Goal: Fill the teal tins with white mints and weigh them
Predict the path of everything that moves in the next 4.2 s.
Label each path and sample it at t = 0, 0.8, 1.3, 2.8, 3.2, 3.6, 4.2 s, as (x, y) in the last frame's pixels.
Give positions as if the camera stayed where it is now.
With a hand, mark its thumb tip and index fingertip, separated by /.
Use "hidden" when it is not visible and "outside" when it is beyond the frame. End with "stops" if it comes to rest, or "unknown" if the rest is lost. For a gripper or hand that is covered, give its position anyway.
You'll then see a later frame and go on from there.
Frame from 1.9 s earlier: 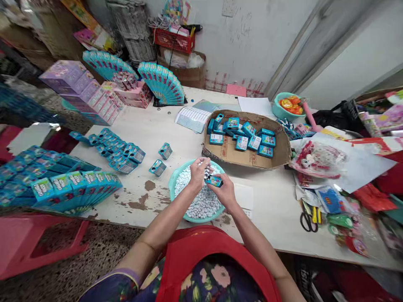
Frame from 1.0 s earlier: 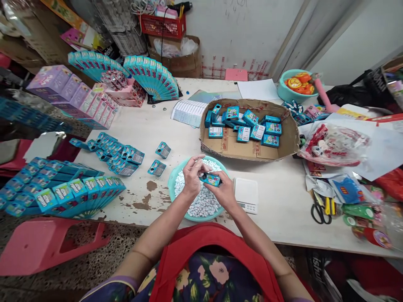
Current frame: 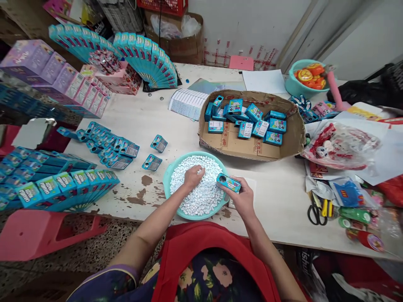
teal mint tin: (229, 183) (207, 183) (207, 182) (222, 189) (249, 189) stops
teal mint tin: (216, 127) (216, 127) (216, 127) (216, 127) (219, 125) (226, 128) (216, 198)
left hand: (204, 169)/(202, 172) (191, 159)/(190, 160) (198, 158)/(196, 160) (203, 165)/(202, 167) (220, 134)/(221, 125) (226, 138)/(228, 122) (201, 190)/(200, 173)
right hand: (223, 186)/(229, 178) (201, 187)/(204, 178) (202, 185)/(206, 177) (220, 195)/(225, 183) (249, 189)/(253, 186) (255, 192)/(271, 186) (216, 202)/(218, 193)

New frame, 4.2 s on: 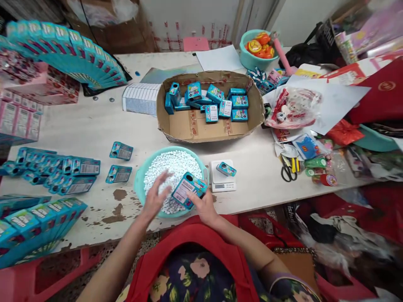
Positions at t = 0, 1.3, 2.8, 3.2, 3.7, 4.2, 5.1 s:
teal mint tin: (189, 190) (177, 183) (176, 179) (177, 180) (193, 186) (179, 183) (174, 181)
left hand: (173, 187)/(170, 170) (156, 163)/(158, 162) (156, 154)/(164, 164) (151, 156)/(160, 169) (186, 168)/(183, 167) (159, 164)/(163, 165) (157, 159)/(161, 168)
right hand: (188, 194)/(191, 184) (173, 187)/(175, 177) (172, 183)/(174, 173) (173, 184)/(176, 174) (187, 189)/(193, 178) (176, 187)/(181, 176) (170, 185)/(172, 175)

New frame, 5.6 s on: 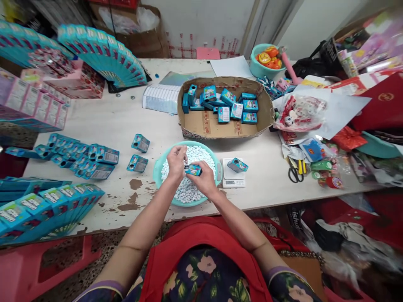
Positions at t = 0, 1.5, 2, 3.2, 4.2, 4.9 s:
teal mint tin: (237, 165) (237, 165) (240, 165) (219, 194) (257, 192) (258, 192)
teal mint tin: (193, 169) (208, 171) (260, 180) (238, 166) stops
left hand: (187, 144)/(184, 150) (200, 145)/(201, 147) (237, 166)/(241, 161) (195, 161)/(191, 165) (244, 144)/(242, 153) (241, 142)/(239, 151)
right hand: (188, 173)/(191, 164) (204, 175)/(208, 164) (259, 181)/(265, 175) (217, 202)/(220, 192) (253, 195)/(256, 192) (253, 194)/(257, 192)

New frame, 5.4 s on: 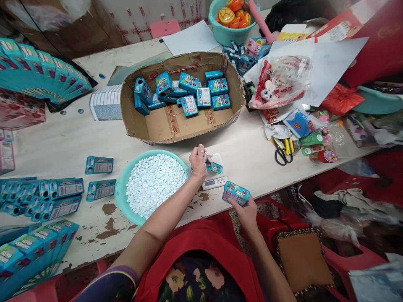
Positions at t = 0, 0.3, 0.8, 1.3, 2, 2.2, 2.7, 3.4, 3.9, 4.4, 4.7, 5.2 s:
teal mint tin: (236, 194) (237, 195) (231, 201) (228, 203) (185, 184) (164, 189) (159, 189) (247, 177) (210, 166) (205, 167) stops
teal mint tin: (214, 166) (214, 166) (214, 166) (214, 166) (214, 166) (214, 166) (214, 166) (216, 168) (182, 175) (182, 196) (186, 194) (234, 181)
left hand: (202, 144)/(205, 152) (188, 141)/(191, 150) (160, 170)/(161, 172) (163, 167)/(164, 170) (145, 170)/(148, 177) (116, 176)/(124, 180) (108, 174)/(124, 179) (210, 171)/(215, 162) (176, 182)/(174, 170) (150, 180)/(165, 180) (161, 179)/(167, 180) (150, 177)/(152, 178)
right hand: (230, 198)/(235, 193) (231, 200)/(237, 195) (225, 207)/(231, 200) (222, 208)/(228, 201) (181, 193)/(189, 182) (165, 195)/(169, 185) (158, 194)/(160, 184) (238, 179)/(251, 173) (207, 170)/(220, 157) (180, 204)/(180, 194) (183, 202)/(185, 191) (228, 192)/(237, 180)

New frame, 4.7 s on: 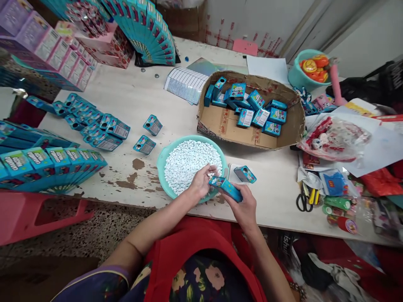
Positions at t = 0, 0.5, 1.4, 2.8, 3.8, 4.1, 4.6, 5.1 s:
teal mint tin: (245, 174) (245, 174) (247, 172) (208, 195) (261, 206) (257, 192) (243, 177) (243, 177)
teal mint tin: (226, 188) (271, 200) (263, 198) (252, 173) (250, 174) (246, 169) (139, 147) (142, 144)
left hand: (210, 164)/(215, 168) (202, 157)/(204, 160) (239, 171)/(241, 171) (207, 169)/(205, 177) (245, 175)/(244, 173) (241, 170)/(241, 171) (139, 156)/(130, 161) (179, 148)/(178, 153)
right hand: (224, 193)/(230, 185) (266, 205)/(274, 200) (259, 201)/(264, 198) (211, 198)/(216, 189) (257, 209)/(264, 205) (256, 194)/(260, 192) (254, 193)/(261, 189) (259, 203)/(260, 202)

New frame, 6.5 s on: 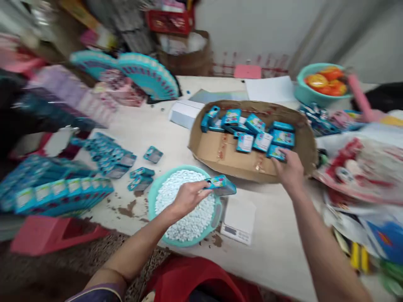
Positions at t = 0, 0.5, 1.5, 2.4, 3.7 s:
teal mint tin: (220, 185) (134, 165) (130, 165) stops
teal mint tin: (263, 142) (258, 141) (218, 206) (187, 213) (187, 202)
left hand: (210, 190)/(209, 189) (130, 167)/(126, 171) (190, 191)/(187, 189) (167, 188)/(169, 189) (176, 177)/(178, 181)
right hand: (274, 159)/(279, 150) (255, 148)/(261, 133) (247, 195)/(224, 200) (182, 216)/(191, 205) (183, 206)/(190, 197)

